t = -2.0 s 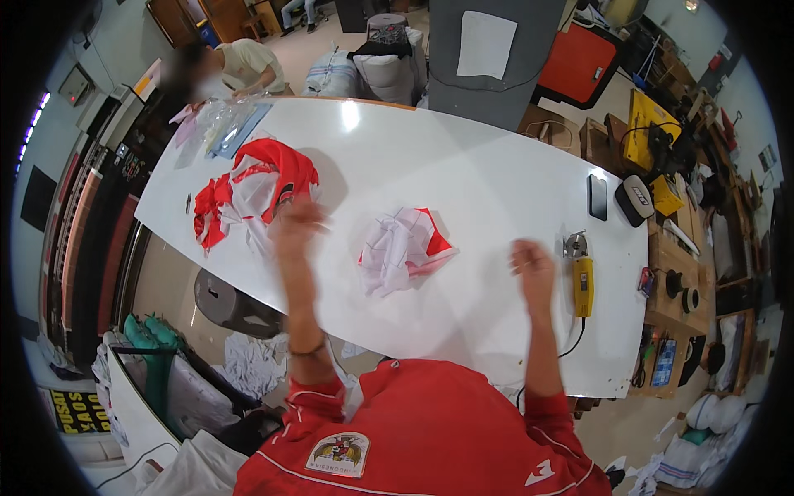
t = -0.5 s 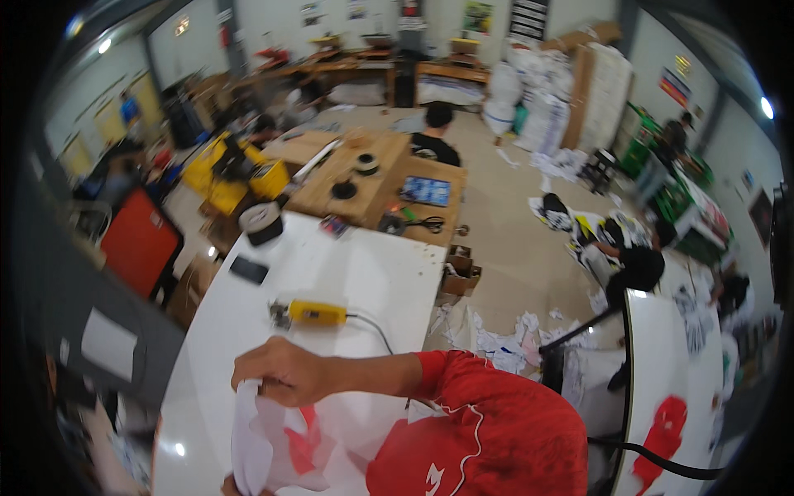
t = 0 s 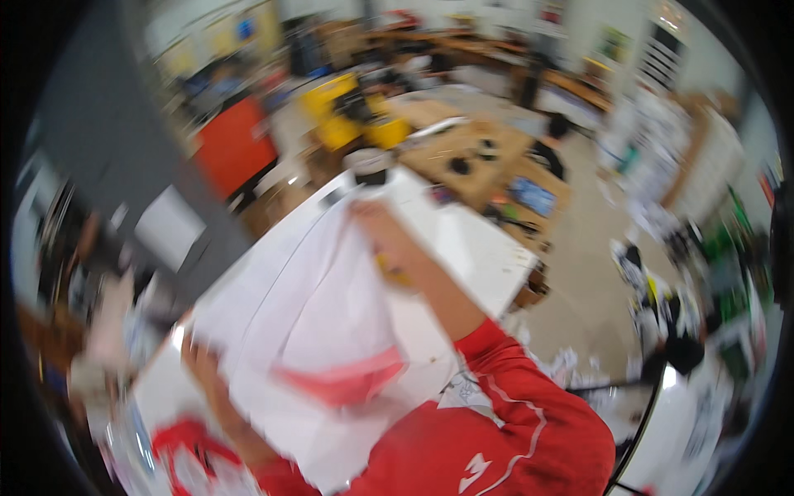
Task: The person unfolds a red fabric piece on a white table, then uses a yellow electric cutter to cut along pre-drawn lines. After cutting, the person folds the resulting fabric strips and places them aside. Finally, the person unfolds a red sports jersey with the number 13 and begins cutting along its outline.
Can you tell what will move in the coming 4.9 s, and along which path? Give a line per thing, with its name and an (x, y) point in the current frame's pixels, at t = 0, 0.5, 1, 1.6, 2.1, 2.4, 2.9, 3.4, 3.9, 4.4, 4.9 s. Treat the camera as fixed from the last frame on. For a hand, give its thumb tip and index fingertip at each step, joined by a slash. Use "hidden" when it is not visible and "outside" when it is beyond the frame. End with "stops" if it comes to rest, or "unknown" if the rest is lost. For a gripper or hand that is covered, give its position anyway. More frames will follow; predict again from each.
red and white lined fabric panel: (316, 322) (217, 351) (232, 361) (196, 362) (277, 352) (292, 388) (292, 390) (296, 391) (308, 388) (321, 380) (314, 384)
yellow electric rotary cutter: (392, 269) (392, 269) (392, 269) (392, 269) (392, 269) (392, 269) (393, 259) (401, 268) (412, 310) (480, 344) (464, 356)
left hand: (199, 337)/(193, 324) (194, 387)/(192, 380) (290, 394)/(275, 381) (352, 427)/(313, 449) (346, 417)/(299, 420) (309, 447)/(266, 441) (341, 326)/(311, 322) (320, 409)/(300, 407) (299, 428)/(270, 436) (289, 429)/(260, 429) (308, 435)/(280, 437)
right hand: (350, 211)/(341, 216) (442, 315)/(396, 313) (382, 428)/(364, 416) (336, 309)/(333, 300) (333, 309)/(326, 287) (377, 345)/(371, 324) (399, 270)/(406, 246) (401, 276)/(407, 271) (416, 322)/(422, 307) (482, 361)/(487, 336) (470, 372)/(476, 347)

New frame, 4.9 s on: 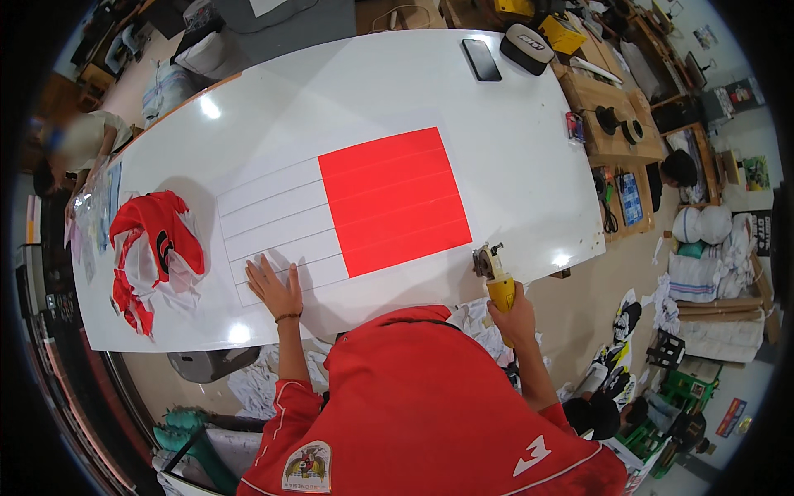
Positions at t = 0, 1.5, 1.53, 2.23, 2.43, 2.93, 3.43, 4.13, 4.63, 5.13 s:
red and white lined fabric panel: (334, 217) (336, 221) (337, 222) (337, 217) (337, 217) (338, 218) (330, 219) (330, 220) (336, 220) (364, 169)
yellow electric rotary cutter: (500, 289) (490, 236) (489, 234) (473, 175) (468, 159) (453, 117) (522, 161) (530, 182) stops
left hand: (292, 267)/(261, 256) (297, 281)/(267, 272) (298, 282)/(268, 272) (298, 278)/(269, 268) (299, 279)/(269, 269) (299, 279)/(267, 270) (398, 237)/(391, 222) (360, 318)/(353, 314) (270, 196)/(236, 214) (410, 131)/(374, 108)
right hand: (490, 305)/(510, 286) (483, 251)/(502, 238) (483, 248)/(501, 235) (467, 192)/(487, 179) (463, 178)/(483, 164) (450, 133)/(465, 124) (515, 162)/(519, 165) (521, 163)/(538, 159) (406, 162)/(412, 129) (422, 268)/(445, 239)

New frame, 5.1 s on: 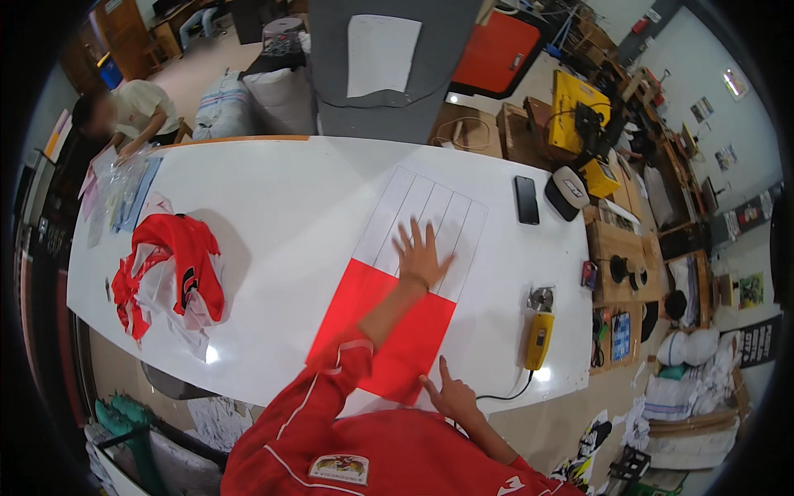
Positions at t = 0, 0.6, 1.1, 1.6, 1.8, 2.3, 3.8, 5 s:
red and white lined fabric panel: (399, 281) (290, 311) (327, 319) (348, 311) (334, 310) (340, 314) hidden (345, 317)
yellow electric rotary cutter: (540, 331) (539, 325) (524, 384) (499, 419) (496, 413) (491, 397) (484, 333) (467, 257)
left hand: (449, 257)/(423, 224) (272, 341)/(242, 302) (452, 327)/(441, 292) (316, 320)/(290, 303) (282, 322)/(255, 306) (324, 336)/(296, 318) unknown
right hand: (427, 380)/(452, 359) (526, 335)/(536, 332) (509, 401)/(530, 387) (487, 435)/(504, 420) (484, 429)/(502, 414) (482, 409)/(499, 399) (476, 348)/(492, 341) (461, 272)/(477, 263)

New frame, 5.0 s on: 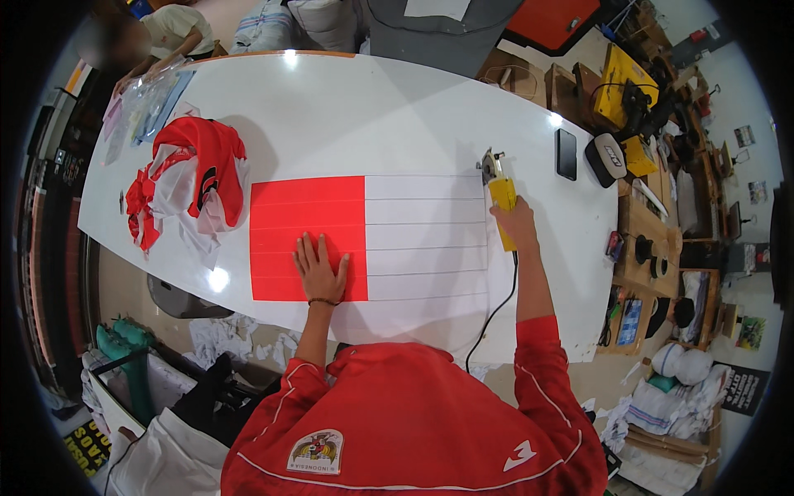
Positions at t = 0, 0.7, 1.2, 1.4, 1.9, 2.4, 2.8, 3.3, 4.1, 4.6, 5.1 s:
red and white lined fabric panel: (366, 238) (345, 231) (459, 203) (457, 192) (441, 182) (436, 201) stops
yellow electric rotary cutter: (501, 195) (533, 306) (530, 379) (525, 374) (525, 334) (524, 333) (508, 357) (481, 375) (487, 358) (493, 344) (501, 314)
left hand: (346, 256)/(319, 235) (352, 207)/(321, 186) (500, 224)/(497, 187) (453, 186)/(438, 152) (403, 291)/(401, 246) (413, 328)/(424, 297) (437, 358)/(456, 334) (359, 299)/(350, 277) (352, 302)/(334, 273) stops
right hand: (493, 209)/(509, 204) (527, 314)/(527, 310) (522, 382)/(522, 377) (517, 376)/(519, 372) (521, 341)/(518, 336) (517, 338)/(518, 335) (496, 364)/(507, 359) (467, 387)/(487, 382) (473, 370)/(492, 367) (479, 356)/(498, 352) (487, 329)/(506, 325)

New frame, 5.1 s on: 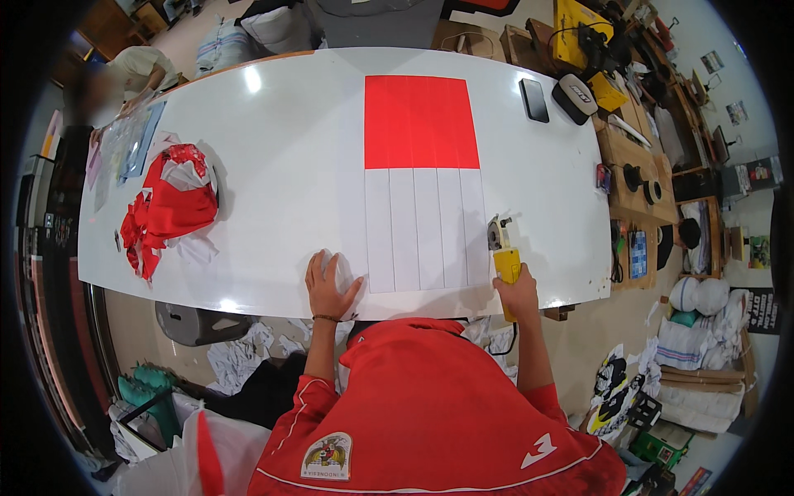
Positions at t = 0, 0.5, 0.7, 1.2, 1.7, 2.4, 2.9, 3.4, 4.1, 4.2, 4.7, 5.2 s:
red and white lined fabric panel: (422, 169) (422, 168) (423, 169) (423, 170) (423, 170) (423, 171) (422, 173) (422, 170) (422, 170) (422, 170) (422, 170) (398, 175)
yellow electric rotary cutter: (506, 263) (503, 224) (502, 208) (499, 184) (495, 153) (490, 121) (487, 105) (493, 98) (555, 252) stops
right hand: (497, 280)/(514, 274) (495, 242)/(514, 236) (493, 226)/(511, 220) (490, 200)/(509, 194) (486, 166)/(504, 163) (483, 132)/(500, 133) (480, 115)/(497, 115) (488, 109)/(498, 111) (551, 255)/(549, 256) (552, 255)/(547, 258) (554, 248)/(546, 254) (557, 249)/(546, 255)

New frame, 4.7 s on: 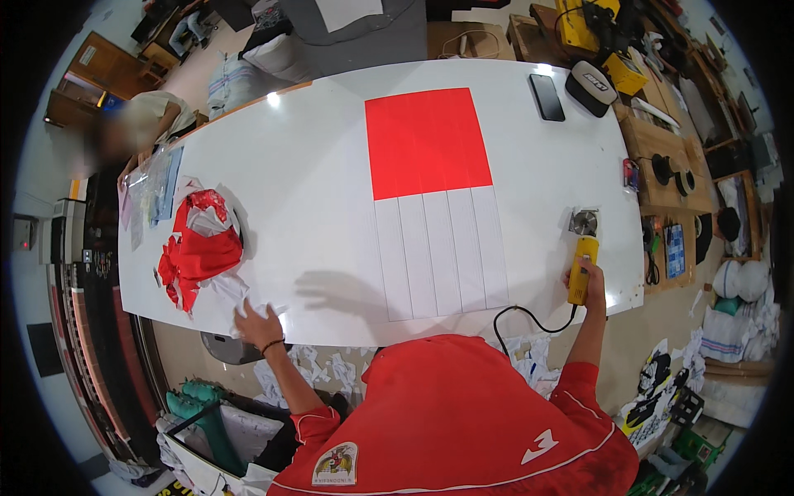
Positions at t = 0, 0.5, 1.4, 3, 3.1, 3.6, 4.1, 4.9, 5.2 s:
red and white lined fabric panel: (433, 192) (411, 200) hidden (447, 192) stops
yellow electric rotary cutter: (583, 259) (584, 259) (586, 260) (581, 269) (578, 285) (543, 345) (517, 357) (525, 330) (527, 313)
left hand: (266, 307)/(249, 302) (362, 294)/(347, 248) unknown
right hand: (582, 258)/(574, 265) (585, 259)/(575, 265) (587, 262)/(575, 268) (578, 272)/(573, 275) (574, 287)/(573, 287) (531, 358)/(547, 350) (504, 371)/(527, 362) (513, 347)/(534, 339) (516, 329)/(537, 321)

